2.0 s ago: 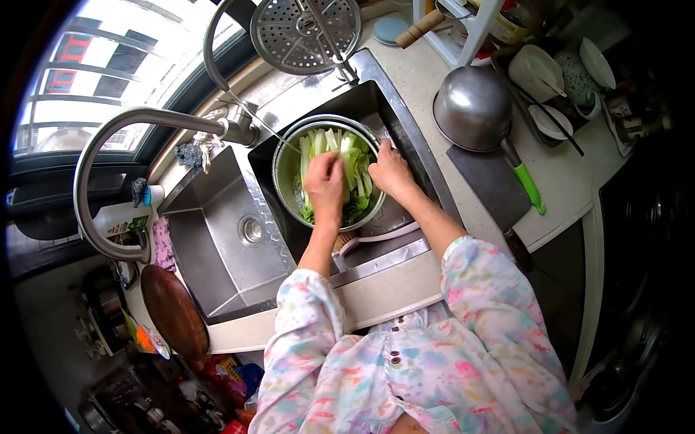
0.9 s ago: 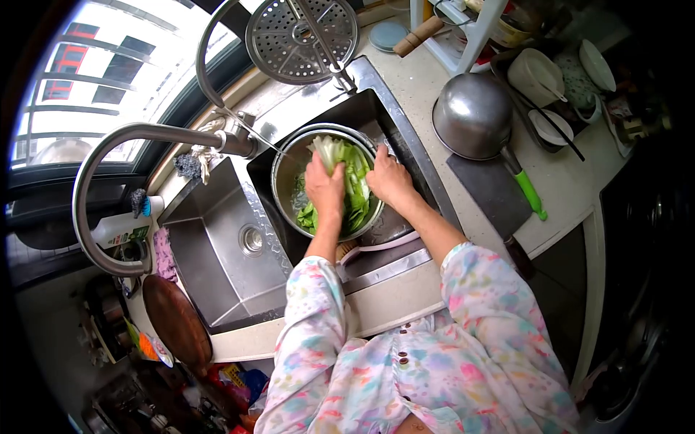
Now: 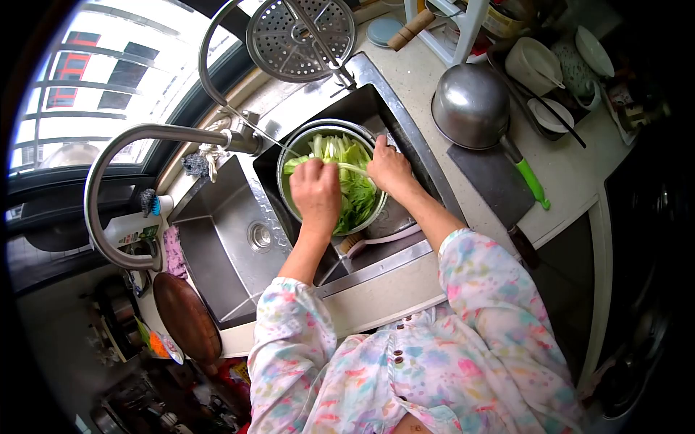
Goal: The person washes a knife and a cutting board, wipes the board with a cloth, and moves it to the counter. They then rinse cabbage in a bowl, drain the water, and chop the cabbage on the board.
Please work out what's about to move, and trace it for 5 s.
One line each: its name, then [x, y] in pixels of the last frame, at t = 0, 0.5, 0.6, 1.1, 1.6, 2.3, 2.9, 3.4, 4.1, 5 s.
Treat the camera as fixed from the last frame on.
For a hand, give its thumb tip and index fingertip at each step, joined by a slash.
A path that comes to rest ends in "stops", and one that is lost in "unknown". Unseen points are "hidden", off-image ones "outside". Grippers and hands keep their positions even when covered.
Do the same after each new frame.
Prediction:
left hand: [334, 169]/[332, 168] [312, 183]/[310, 179] [310, 182]/[307, 181] [316, 163]/[310, 167] [342, 171]/[316, 157] [338, 175]/[303, 162] [339, 170]/[326, 156] [348, 158]/[337, 147] [339, 168]/[299, 155] [334, 169]/[300, 155]
right hand: [375, 159]/[384, 146] [376, 160]/[385, 146] [375, 160]/[385, 145] [375, 159]/[384, 145] [375, 167]/[385, 138] [338, 180]/[335, 176] [328, 144]/[332, 147] [350, 142]/[336, 149] [315, 154]/[328, 151] [337, 166]/[338, 142]

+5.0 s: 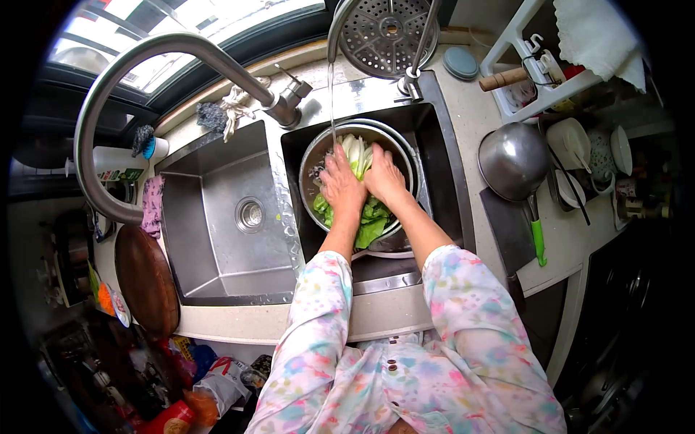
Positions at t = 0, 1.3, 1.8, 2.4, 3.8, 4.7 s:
bunch of green cabbage leaves: [356, 187] [366, 187] [368, 188] [371, 186] [368, 193] [350, 187]
left hand: [363, 172]/[334, 145] [373, 175]/[340, 159] [377, 176]/[344, 159] [380, 172]/[345, 154] [369, 182]/[340, 156] [340, 184]/[339, 162]
right hand: [369, 169]/[376, 146] [412, 183]/[422, 160] [411, 182]/[424, 161] [402, 183]/[411, 151] [413, 186]/[412, 159] [411, 162]/[413, 142]

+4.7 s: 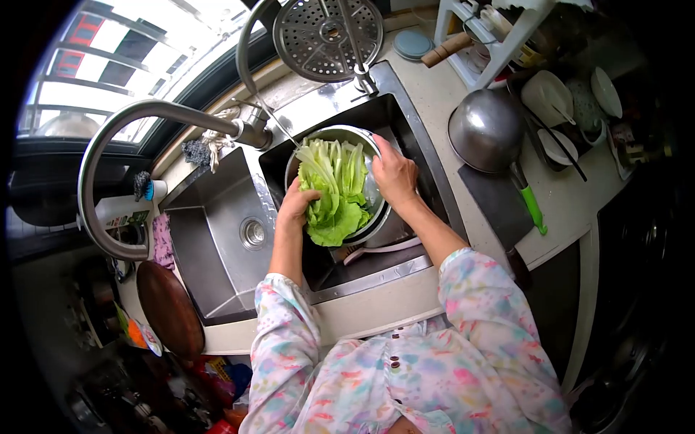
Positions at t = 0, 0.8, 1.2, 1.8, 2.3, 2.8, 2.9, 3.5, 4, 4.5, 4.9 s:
bunch of green cabbage leaves: [332, 191] [335, 184] [336, 182] [338, 186] [340, 189] [336, 188] [337, 187] [335, 193] [317, 223] [296, 243] [302, 237]
steel inner washing bowl: [336, 182] [335, 184] [334, 182] [335, 184] [335, 184] [335, 184] [336, 184] [335, 188] [343, 192] [351, 198] [350, 199]
steel outer bowl: [341, 186] [340, 185] [339, 183] [340, 186] [340, 185] [341, 185] [341, 185] [342, 185] [348, 188] [354, 191] [354, 190]
left hand: [320, 191]/[318, 170] [343, 215]/[314, 171] [354, 200]/[353, 190] [338, 193]/[338, 195] [223, 204]/[227, 202] [317, 179]/[305, 180] [351, 180]/[318, 165] [343, 188]/[336, 171] [316, 216]/[324, 204] [292, 237]/[305, 218] [296, 236]/[310, 217]
right hand: [380, 156]/[377, 137] [380, 158]/[379, 137] [379, 159]/[379, 139] [379, 159]/[379, 139] [380, 157]/[380, 137] [379, 159]/[379, 138] [378, 159]/[379, 138] [374, 163]/[380, 141] [386, 175]/[396, 152] [391, 188]/[396, 165] [352, 173]/[356, 156]

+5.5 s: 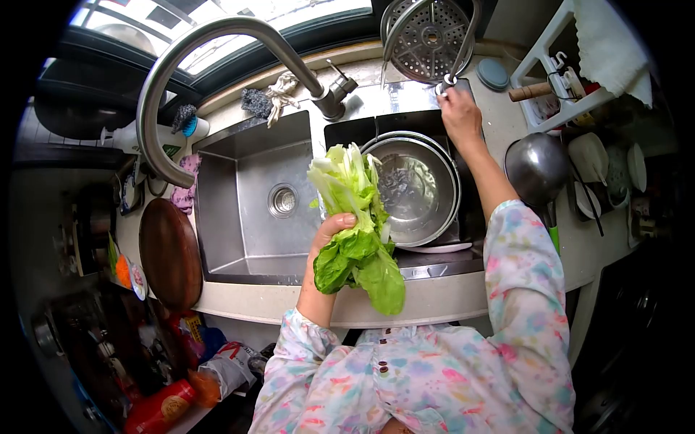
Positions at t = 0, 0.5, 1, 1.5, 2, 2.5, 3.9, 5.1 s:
bunch of green cabbage leaves: [354, 221] [316, 225] [254, 237] [180, 233] [164, 245] [171, 243] [93, 231] [191, 223]
cleaver with dark handle: [540, 219] [540, 219] [526, 247] [435, 280] [302, 248] [277, 243] [151, 249] [165, 260]
left hand: [351, 217]/[370, 196] [303, 218]/[317, 196] [233, 223]/[249, 205] [174, 229]/[166, 212] [167, 241]/[154, 231] [172, 238]/[160, 227] [90, 233]/[83, 212] [213, 221]/[197, 206]
right hand: [441, 98]/[445, 97] [539, 243]/[541, 235] [527, 293]/[535, 275] [445, 327]/[452, 313] [337, 304]/[339, 287] [310, 294]/[310, 278] [177, 282]/[168, 276] [177, 236]/[171, 198]

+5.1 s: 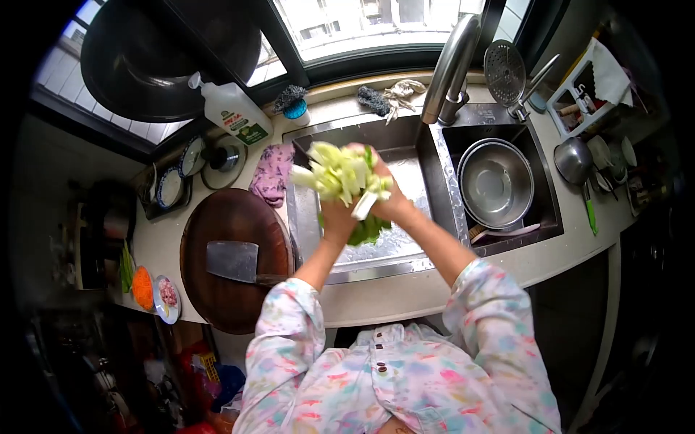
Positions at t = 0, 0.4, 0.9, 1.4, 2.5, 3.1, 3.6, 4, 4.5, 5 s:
bunch of green cabbage leaves: [347, 189] [331, 182] [358, 217] [284, 213] [199, 270] [206, 276] stops
cleaver with dark handle: [237, 263] [237, 263] [237, 263] [237, 263] [256, 263] [209, 243] [210, 238] [194, 250] [201, 253] [210, 243]
left hand: [362, 195]/[347, 175] [351, 183]/[326, 160] [372, 220]/[361, 205] [311, 216]/[295, 201] [212, 273]/[194, 244] [214, 268]/[204, 258] [215, 271]/[205, 259] [214, 270]/[204, 261] [213, 273]/[206, 266] [218, 279]/[203, 264]
right hand: [338, 199]/[346, 149] [318, 199]/[317, 139] [349, 225]/[349, 186] [273, 228]/[274, 178] [285, 286]/[269, 267] [228, 268]/[226, 263] [228, 260]/[226, 254] [216, 284]/[210, 276] [219, 276]/[216, 269] [220, 262]/[223, 255]

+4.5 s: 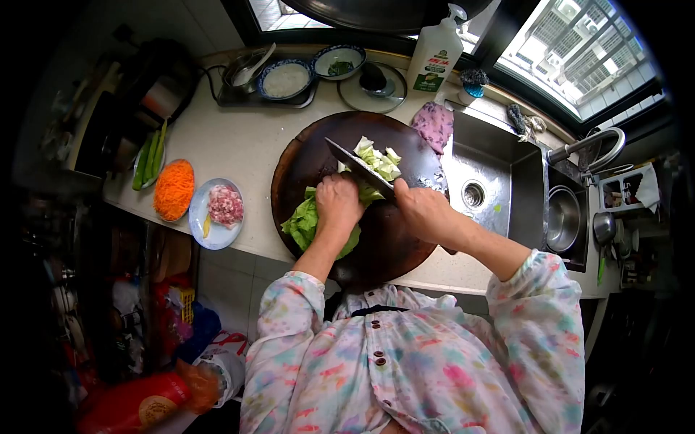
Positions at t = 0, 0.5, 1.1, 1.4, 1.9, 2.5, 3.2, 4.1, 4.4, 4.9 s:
bunch of green cabbage leaves: [338, 201] [336, 204] [342, 198] [340, 195] [333, 195] [338, 193] [343, 182] [334, 187] [337, 184] [340, 180]
cleaver with dark handle: [361, 168] [364, 162] [365, 188] [347, 175] [353, 167] [342, 191] [354, 172] [330, 167] [321, 189] [304, 198]
left hand: [352, 198]/[346, 186] [357, 208]/[349, 183] [349, 216]/[333, 196] [348, 212]/[335, 194] [343, 216]/[317, 175] [340, 217]/[320, 200] [347, 207]/[324, 175] [319, 221]/[321, 210] [314, 223]/[312, 209] [313, 221]/[316, 215]
right hand: [408, 205]/[407, 196] [395, 189]/[401, 182] [405, 242]/[408, 229] [379, 212]/[381, 199] [380, 195]/[385, 187] [385, 233]/[383, 220] [389, 211]/[392, 201] [360, 194]/[363, 183] [373, 229]/[370, 220] [350, 222]/[348, 210]

